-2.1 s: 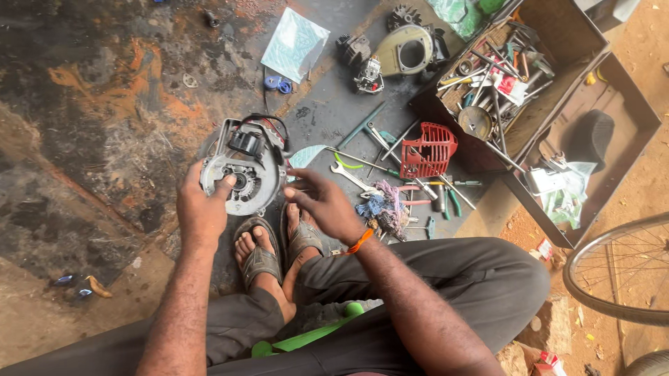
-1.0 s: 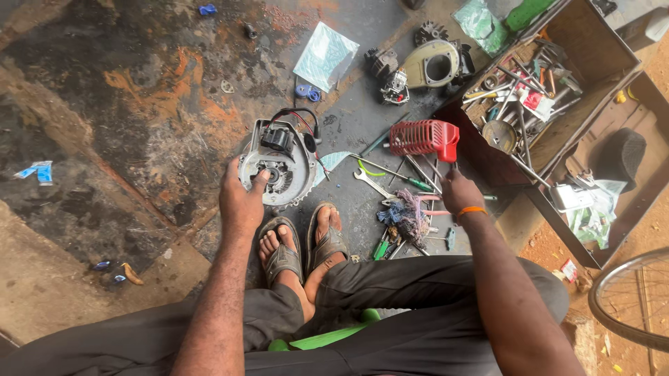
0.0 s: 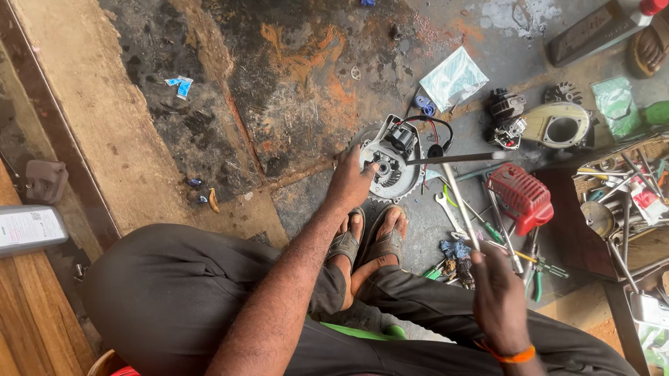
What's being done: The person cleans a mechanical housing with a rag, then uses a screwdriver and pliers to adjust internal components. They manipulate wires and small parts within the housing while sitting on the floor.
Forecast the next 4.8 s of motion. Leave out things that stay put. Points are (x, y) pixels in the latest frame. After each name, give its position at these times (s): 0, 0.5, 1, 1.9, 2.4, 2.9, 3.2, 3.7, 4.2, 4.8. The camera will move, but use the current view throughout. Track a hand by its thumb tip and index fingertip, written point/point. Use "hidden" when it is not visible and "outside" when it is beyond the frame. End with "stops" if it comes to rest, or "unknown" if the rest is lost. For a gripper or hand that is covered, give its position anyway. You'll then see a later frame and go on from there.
steel T-handle socket wrench: (457, 198) (433, 197) (428, 202) (427, 195) (424, 197) (447, 207) (438, 203) (441, 196) (432, 196) (531, 185)
right hand: (478, 257)/(474, 246) (452, 251)/(453, 239) (453, 254)/(453, 242) (448, 251)/(451, 237) (452, 250)/(455, 236) (449, 247)/(454, 232) (447, 249)/(450, 234) (448, 248)/(451, 233) (448, 249)/(451, 235) (507, 234)/(495, 230)

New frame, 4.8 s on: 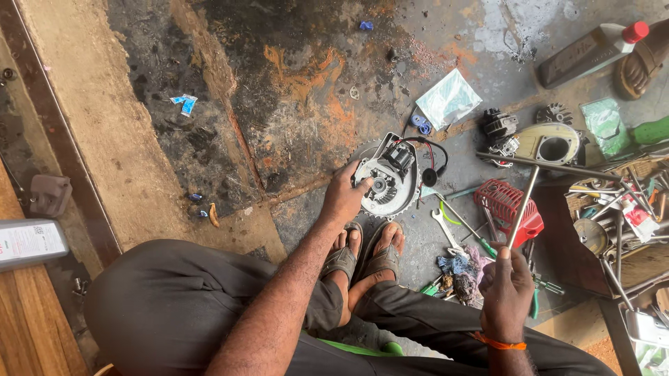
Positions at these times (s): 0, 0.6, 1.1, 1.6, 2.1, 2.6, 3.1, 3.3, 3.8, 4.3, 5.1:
grey metal engine housing with ignition coil: (387, 176) (406, 178) (409, 188) (345, 131) (439, 235) (443, 244) (443, 258) (440, 256) (431, 256) (422, 260) (423, 260)
steel T-handle socket wrench: (524, 204) (451, 227) (440, 239) (435, 234) hidden hidden hidden hidden (460, 210) stops
left hand: (372, 180)/(358, 160) (388, 181)/(392, 156) (388, 187)/(397, 171) (335, 147)/(319, 128) (408, 272)/(423, 262) (394, 254)/(401, 227) (385, 246)/(399, 232) (382, 245)/(396, 236) (382, 248)/(392, 241) (393, 255)/(394, 241) (429, 305)/(415, 259)
right hand: (502, 252)/(490, 247) (449, 246)/(440, 250) (431, 250)/(445, 250) (434, 239)/(435, 237) (465, 237)/(471, 206) (465, 260)/(492, 226) (457, 285)/(501, 245) (458, 284)/(500, 242) (466, 270)/(478, 230) (460, 264)/(455, 231) (453, 266)/(452, 222)

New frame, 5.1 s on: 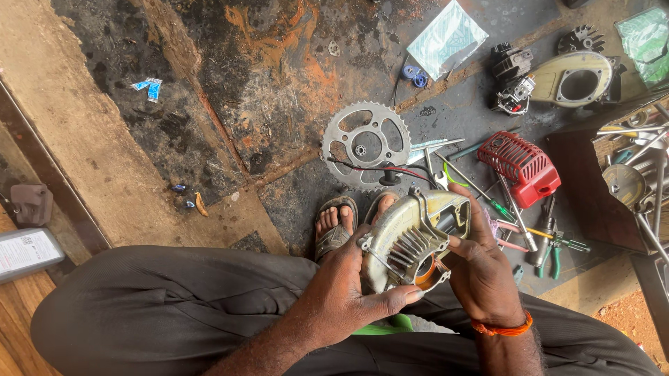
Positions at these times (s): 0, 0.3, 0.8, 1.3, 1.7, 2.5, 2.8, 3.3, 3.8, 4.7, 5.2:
grey metal engine housing with ignition coil: (414, 238) (419, 248) (428, 242) (431, 241) (413, 230) (391, 225) (387, 223) (398, 218) (406, 174) (388, 147) (388, 144)
left hand: (415, 296)/(403, 238) (418, 309)/(401, 242) (380, 278)/(388, 213) (373, 261)/(384, 227) (394, 262)/(387, 227) (375, 237)/(376, 228) (373, 236)/(372, 226) (367, 209)/(378, 202) (371, 158)/(365, 139) (364, 135)/(350, 120) (383, 177)/(365, 130)
right hand: (451, 241)/(450, 188) (453, 246)/(450, 195) (459, 264)/(485, 207) (456, 265)/(484, 206) (403, 255)/(458, 195) (383, 245)/(428, 200) (379, 245)/(421, 203) (412, 239)/(453, 188) (444, 201)/(470, 152) (416, 165)/(432, 134) (508, 173)/(513, 169)

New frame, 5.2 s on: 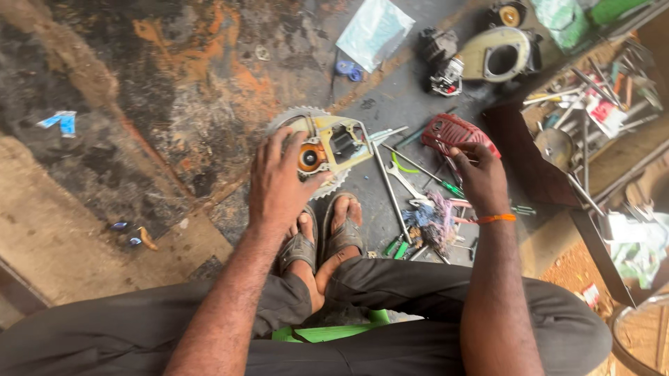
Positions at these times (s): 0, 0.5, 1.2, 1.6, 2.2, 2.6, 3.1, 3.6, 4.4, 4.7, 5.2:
teal T-handle hex key: hidden hidden hidden hidden hidden hidden hidden (435, 155) (408, 165) (394, 147) (403, 151)
pink and blue thread rag: (432, 216) (432, 216) (432, 216) (432, 216) (432, 216) (432, 216) (432, 216) (432, 216) (432, 216) (430, 218) (418, 222)
long green-handled screwdriver: (436, 179) (436, 179) (436, 179) (436, 179) (436, 179) (436, 179) (436, 179) (440, 220) (442, 246) (403, 217) (403, 213)
left hand: (329, 178)/(301, 133) (322, 168)/(294, 129) (314, 154)/(295, 132) (329, 166)/(315, 144) (321, 161)/(308, 143) (245, 128)/(232, 117) (252, 136)/(238, 123) (281, 134)/(270, 123) (408, 168)/(415, 172) (397, 156)/(400, 157) (407, 155)/(408, 153)
right hand: (450, 153)/(455, 149) (444, 187)/(449, 179) (386, 241)/(381, 233) (391, 214)/(392, 207) (436, 162)/(447, 169) (427, 164)/(440, 173) (432, 164)/(442, 169) (422, 150)/(425, 161) (438, 204)/(436, 189) (428, 208)/(427, 196) (404, 215)/(397, 201)

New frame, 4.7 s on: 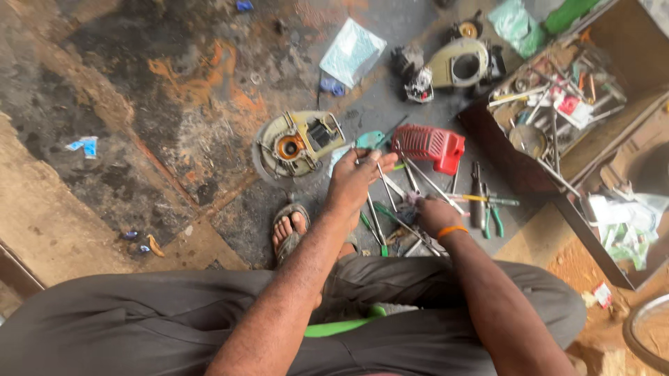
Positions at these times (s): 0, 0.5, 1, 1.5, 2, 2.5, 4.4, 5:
teal T-handle hex key: (372, 146) (375, 143) (259, 117) (282, 130) (297, 136) (297, 138) hidden (281, 110)
pink and blue thread rag: (414, 211) (393, 202) (387, 182) stops
long green-handled screwdriver: (395, 219) (395, 216) (394, 212) (376, 203) (368, 200) stops
left hand: (375, 153)/(379, 155) (377, 144)/(380, 145) (270, 125)/(265, 119) (285, 141)/(278, 129) (296, 148)/(289, 128) (299, 145)/(292, 127) (298, 143)/(294, 126) (298, 128)/(295, 122)
right hand: (417, 209)/(416, 198) (384, 203)/(378, 193) (395, 223)/(412, 198) (396, 212)/(396, 201) (337, 66)/outside (240, 38)/outside (266, 24)/outside (310, 93)/(319, 58)

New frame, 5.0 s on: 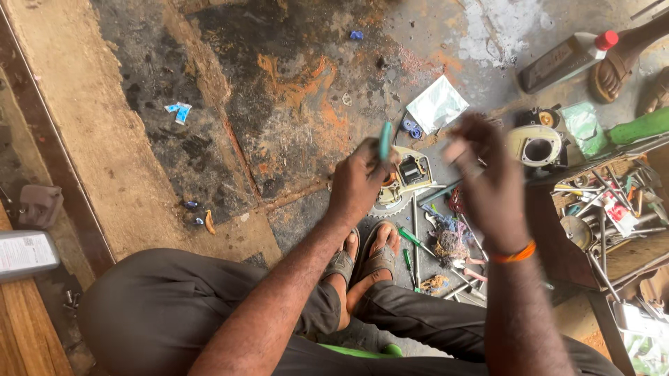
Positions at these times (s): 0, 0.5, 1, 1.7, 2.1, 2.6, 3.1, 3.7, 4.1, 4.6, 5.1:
grey metal engine housing with ignition coil: (400, 174) (395, 173) (385, 140) (437, 152) (435, 152) (438, 155) (432, 161) (429, 164) (374, 167) (377, 172) (386, 176)
teal T-handle hex key: (385, 143) (489, 211) (472, 199) (461, 196) (453, 196) (449, 199) (439, 205) (435, 217) (439, 223) (485, 207) (434, 178)
left hand: (394, 163)/(392, 157) (395, 212)/(384, 147) (390, 159)/(373, 134) (379, 134)/(436, 144) (377, 131)/(433, 143) (389, 143)/(428, 147) (387, 159)/(413, 158) (382, 146)/(413, 159) (360, 164)/(370, 169) (354, 172)/(348, 168) (371, 178)/(374, 165)
right hand: (451, 148)/(463, 120) (462, 229)/(450, 232) (460, 225)/(448, 226) (453, 223)/(440, 225) (446, 224)/(434, 226) (445, 224)/(432, 227) (437, 228)/(429, 232) (437, 228)/(423, 232) (435, 228)/(423, 232) (454, 216)/(443, 214) (402, 186)/(404, 182)

